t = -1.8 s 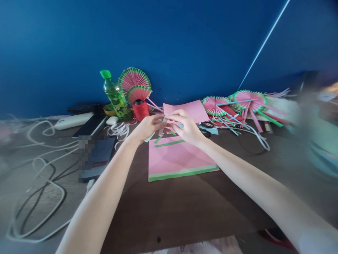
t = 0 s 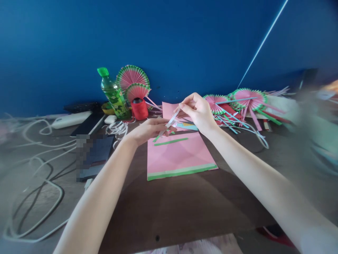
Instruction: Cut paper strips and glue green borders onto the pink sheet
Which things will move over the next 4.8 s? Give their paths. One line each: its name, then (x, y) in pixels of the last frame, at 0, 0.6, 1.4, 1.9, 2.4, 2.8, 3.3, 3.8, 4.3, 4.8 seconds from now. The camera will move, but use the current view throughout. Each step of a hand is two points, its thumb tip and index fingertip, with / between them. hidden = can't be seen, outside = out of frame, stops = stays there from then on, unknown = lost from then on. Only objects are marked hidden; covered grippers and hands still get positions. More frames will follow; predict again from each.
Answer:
pink sheet with green border: (178, 156) (178, 156) (178, 156) (178, 156) (185, 160) (183, 162) stops
thin white tape roll: (168, 129) (170, 127) (146, 125) (133, 132) stops
long green paper strip: (171, 142) (171, 142) (171, 142) (170, 142) (173, 143) (174, 144) (174, 145) (175, 146) stops
short green paper strip: (157, 138) (157, 138) (157, 138) (156, 139) (155, 147) (154, 148) (155, 149) (155, 149) (156, 150) (143, 149)
white piece of tape: (173, 117) (177, 115) (186, 118) hidden hidden hidden hidden hidden hidden hidden
left hand: (170, 128)/(177, 124) (168, 123)/(174, 120) (144, 125)/(149, 127) (159, 135)/(156, 136) (160, 147)/(154, 141) (160, 148)/(154, 141) (156, 148)/(151, 141) (157, 146)/(152, 142) (159, 147)/(153, 143) (163, 133)/(165, 132)
right hand: (178, 103)/(185, 105) (180, 102)/(185, 105) (181, 101)/(188, 103) (174, 141)/(184, 140) (181, 143)/(190, 140) (180, 144)/(190, 143) (181, 147)/(190, 146) (183, 147)/(193, 144) stops

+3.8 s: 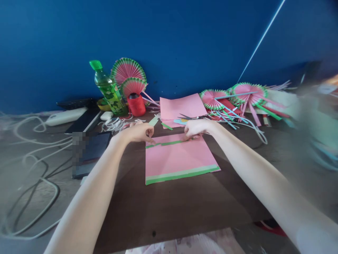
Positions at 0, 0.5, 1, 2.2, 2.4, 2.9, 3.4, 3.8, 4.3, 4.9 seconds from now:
short green paper strip: (152, 146) (152, 147) (138, 146) stops
short green paper strip: (167, 126) (167, 126) (167, 126) (152, 132) (160, 132) (158, 123) (158, 135) (157, 143) stops
left hand: (155, 143)/(149, 139) (156, 144)/(150, 140) (160, 129)/(162, 129) (149, 137)/(149, 137) (157, 137)/(158, 133) (162, 128)/(157, 126) (162, 138)/(155, 136) (157, 144)/(150, 150) (158, 147)/(150, 152) (160, 145)/(145, 150)

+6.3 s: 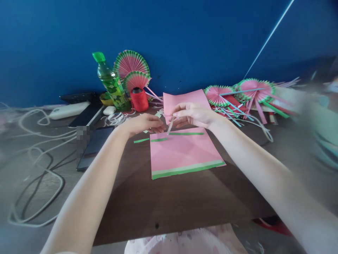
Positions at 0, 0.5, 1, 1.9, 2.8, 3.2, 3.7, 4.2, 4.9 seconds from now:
short green paper strip: (159, 140) (159, 140) (157, 142) (166, 114) (168, 117) stops
white piece of tape: (171, 127) (166, 122) (160, 123) (170, 113) (173, 107) stops
left hand: (164, 125)/(164, 130) (160, 129)/(156, 132) (155, 133)/(157, 131) (166, 120)/(168, 114) (167, 119)/(173, 115) (168, 118)/(173, 115) (169, 118)/(174, 115) (168, 118)/(172, 116) (172, 122)/(176, 116)
right hand: (173, 116)/(173, 115) (171, 113)/(169, 115) (165, 140)/(166, 140) (170, 109)/(174, 113) (166, 117)/(171, 115) (169, 117)/(171, 116) (170, 117)/(172, 116) (170, 118)/(172, 117) (171, 112)/(173, 114)

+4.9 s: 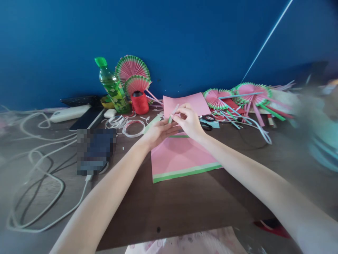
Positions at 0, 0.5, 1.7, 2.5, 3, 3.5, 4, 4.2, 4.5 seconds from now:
long green paper strip: (182, 137) (182, 137) (172, 136) (190, 141) (192, 138) stops
short green paper strip: (171, 119) (172, 119) (160, 124) (171, 128) (172, 134) stops
white piece of tape: (174, 111) (174, 113) (163, 122) (173, 127) (174, 133) (175, 135) stops
left hand: (172, 125)/(176, 119) (174, 125)/(180, 118) (163, 126)/(162, 127) (168, 129)/(169, 129) (168, 134)/(168, 137) stops
right hand: (171, 115)/(173, 117) (173, 116)/(174, 112) (170, 137)/(170, 135) (173, 130)/(174, 129) (175, 133)/(173, 132) (175, 134)/(172, 134) stops

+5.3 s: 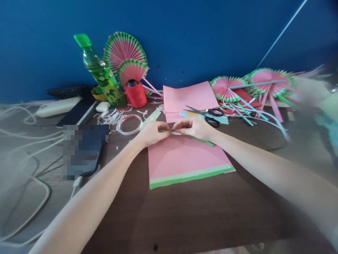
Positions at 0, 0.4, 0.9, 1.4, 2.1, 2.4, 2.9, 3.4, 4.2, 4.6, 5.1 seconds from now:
short green paper strip: (131, 144) (131, 144) (131, 144) (131, 144) (131, 144) (131, 144) (131, 144) (131, 144) (131, 144) (127, 146) (128, 151)
short green paper strip: (174, 133) (174, 133) (174, 133) (174, 133) (173, 132) (173, 133) (172, 135) (165, 144) stops
white piece of tape: (176, 133) (176, 133) (177, 133) (175, 133) (174, 132) (174, 132) (173, 134) (167, 144) stops
left hand: (169, 133)/(170, 136) (171, 133)/(170, 136) (171, 133)/(168, 136) (169, 133)/(168, 136) (169, 132)/(169, 134) (170, 132)/(169, 134) (166, 134)/(166, 136) (163, 140)/(164, 142) (162, 140)/(159, 140) (138, 144)/(138, 142) (134, 144)/(138, 145)
right hand: (175, 134)/(172, 131) (175, 133)/(172, 131) (176, 133)/(173, 131) (176, 134)/(173, 131) (175, 133)/(174, 130) (176, 134)/(175, 130) (179, 138)/(176, 134) (186, 140)/(186, 139) (185, 141)/(187, 137) (185, 141)/(187, 138) (186, 139)/(186, 137)

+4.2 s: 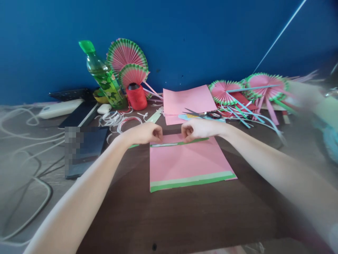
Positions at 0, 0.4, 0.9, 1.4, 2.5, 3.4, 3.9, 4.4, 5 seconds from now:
short green paper strip: (134, 146) (128, 147) (129, 152) (130, 151) hidden (172, 129) (171, 133) (170, 142) (169, 141)
left hand: (161, 142)/(159, 141) (138, 146)/(138, 143) (134, 146)/(138, 146) (138, 146)/(137, 145) (133, 116)/(135, 122) (167, 129)/(170, 134) (168, 127)/(172, 133) (171, 138)/(174, 143) (173, 140)/(173, 142)
right hand: (184, 143)/(186, 139) (184, 143)/(186, 140) (185, 141)/(185, 139) (182, 133)/(184, 133) (121, 157)/(123, 162) (171, 119)/(172, 119) (180, 133)/(180, 137) (179, 137)/(178, 140) (177, 140)/(176, 140)

